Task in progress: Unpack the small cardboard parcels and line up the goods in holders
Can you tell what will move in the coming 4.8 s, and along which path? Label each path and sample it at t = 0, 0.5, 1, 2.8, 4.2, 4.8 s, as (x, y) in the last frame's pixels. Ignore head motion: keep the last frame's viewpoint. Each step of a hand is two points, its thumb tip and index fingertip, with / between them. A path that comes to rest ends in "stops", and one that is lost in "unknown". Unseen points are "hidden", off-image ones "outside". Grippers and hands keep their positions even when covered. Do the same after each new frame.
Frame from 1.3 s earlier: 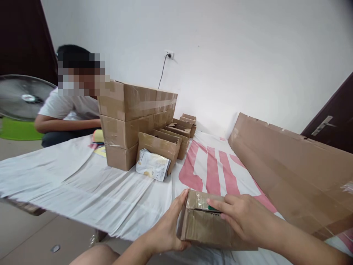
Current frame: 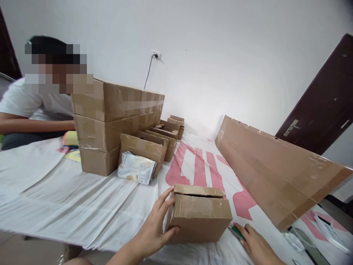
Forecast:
small taped cardboard box (blue packet parcel): (199, 215) (199, 214) (200, 213) (205, 219) (206, 225) (206, 227)
green utility knife: (238, 233) (243, 242) stops
blue snack packet: hidden hidden hidden (203, 213) (204, 218) (203, 226)
left hand: (174, 224)/(177, 201) (177, 221)/(179, 206) (177, 221)/(179, 209) (181, 225)/(183, 219) (180, 230)/(184, 205) (179, 240)/(185, 220)
right hand: (244, 238)/(234, 223) (227, 225)/(224, 212) (196, 218)/(188, 218) unknown

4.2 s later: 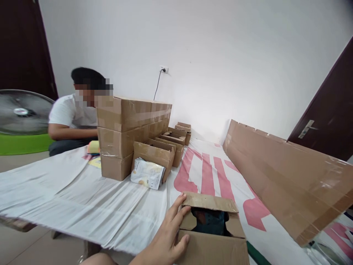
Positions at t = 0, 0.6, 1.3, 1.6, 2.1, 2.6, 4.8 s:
small taped cardboard box (blue packet parcel): (212, 230) (213, 233) (211, 238) (211, 239) (211, 239) (211, 240) (207, 205)
blue snack packet: (210, 222) (210, 231) (208, 237) (208, 236) (208, 236) hidden (207, 200)
left hand: (187, 233)/(191, 208) (187, 244)/(192, 223) (186, 250)/(192, 232) (186, 251)/(192, 233) (186, 249)/(192, 231) (186, 249)/(192, 229) (187, 224)/(196, 213)

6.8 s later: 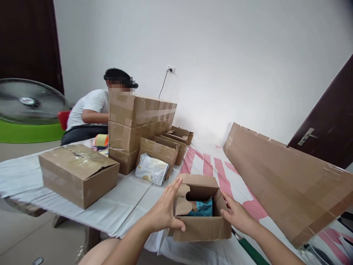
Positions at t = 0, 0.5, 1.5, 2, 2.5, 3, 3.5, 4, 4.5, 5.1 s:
small taped cardboard box (blue packet parcel): (201, 211) (204, 208) (205, 211) (173, 194) (146, 186) (163, 193) (163, 193) (163, 193) (161, 184) (159, 175)
blue snack packet: (201, 208) (197, 207) (195, 205) (238, 178) (208, 221) (205, 220) (215, 195) (204, 216) (202, 215) (200, 216)
left hand: (186, 232)/(181, 178) (185, 224)/(171, 176) (183, 237)/(179, 185) (153, 206)/(140, 173) (124, 200)/(112, 197) (164, 221)/(160, 230) (202, 197)/(201, 181) (197, 217)/(193, 205) unknown
right hand: (223, 209)/(219, 191) (182, 234)/(185, 199) (206, 208)/(205, 210) (251, 185)/(248, 186) (221, 225)/(224, 213) (217, 241)/(222, 225) (222, 205)/(225, 195) (219, 214)/(214, 207) (216, 216)/(213, 206) (214, 218)/(212, 207)

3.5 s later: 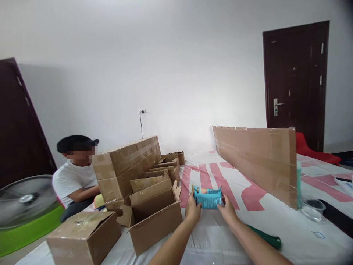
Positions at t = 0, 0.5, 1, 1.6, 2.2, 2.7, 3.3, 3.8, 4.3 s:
small taped cardboard box (blue packet parcel): (155, 219) (155, 219) (153, 212) (151, 206) (158, 190) (162, 180) stops
blue snack packet: (208, 198) (204, 222) (204, 222) (204, 226) (203, 229) (203, 230) (198, 231) (162, 198) (158, 198)
left hand: (198, 206)/(194, 192) (197, 226)/(192, 217) unknown
right hand: (217, 204)/(218, 194) (216, 214)/(212, 210) (215, 217)/(212, 209) (215, 220)/(213, 211) (215, 222)/(213, 213) (214, 224)/(212, 214) (206, 225)/(207, 213) (210, 222)/(208, 215) (210, 223)/(208, 218)

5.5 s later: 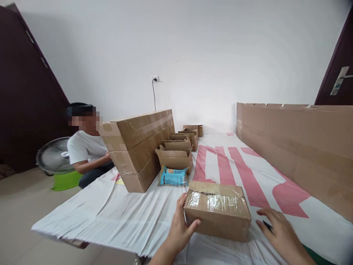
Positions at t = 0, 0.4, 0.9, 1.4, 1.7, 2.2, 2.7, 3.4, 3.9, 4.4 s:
green utility knife: (292, 243) (280, 209) (208, 191) (224, 195) (233, 197) (259, 204) (282, 212) (262, 264) stops
small taped cardboard box (yellow packet parcel): (217, 210) (223, 213) (225, 217) (230, 215) (231, 215) (232, 215) (232, 215) (237, 217) (248, 218) (244, 220)
small blue-edged white sticker: hidden hidden hidden hidden hidden hidden hidden hidden (214, 208) (201, 201)
left hand: (197, 218)/(187, 195) (200, 221)/(194, 202) (203, 221)/(195, 199) (207, 222)/(199, 200) (209, 222)/(200, 200) (210, 222)/(200, 201) (210, 222)/(202, 200) (214, 236)/(205, 201) (211, 227)/(208, 214) (200, 212)/(204, 213)
right hand: (259, 221)/(257, 215) (282, 217)/(276, 205) (219, 196)/(201, 191) (258, 200)/(236, 201) (259, 203)/(238, 203) (275, 204)/(255, 205) (290, 210)/(275, 203) (263, 224)/(265, 204) (278, 225)/(278, 205) (269, 225)/(270, 205)

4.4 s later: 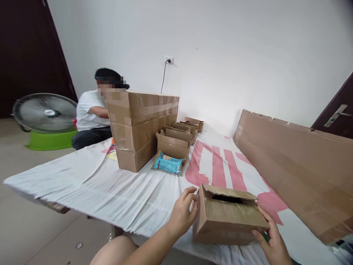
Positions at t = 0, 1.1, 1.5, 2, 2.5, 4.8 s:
small taped cardboard box (yellow packet parcel): (230, 216) (228, 217) (229, 217) (233, 222) (247, 223) (224, 200)
small blue-edged white sticker: (196, 192) (158, 182) (170, 190) (183, 199) (196, 208) outside
left hand: (194, 202)/(198, 203) (165, 180)/(163, 180) (193, 203)/(191, 199) (181, 188)/(185, 189) (196, 210)/(197, 203) (197, 205)/(202, 209)
right hand: (253, 225)/(257, 208) (252, 227)/(256, 208) (252, 230)/(257, 210) (257, 244)/(266, 226) (283, 244)/(288, 235) outside

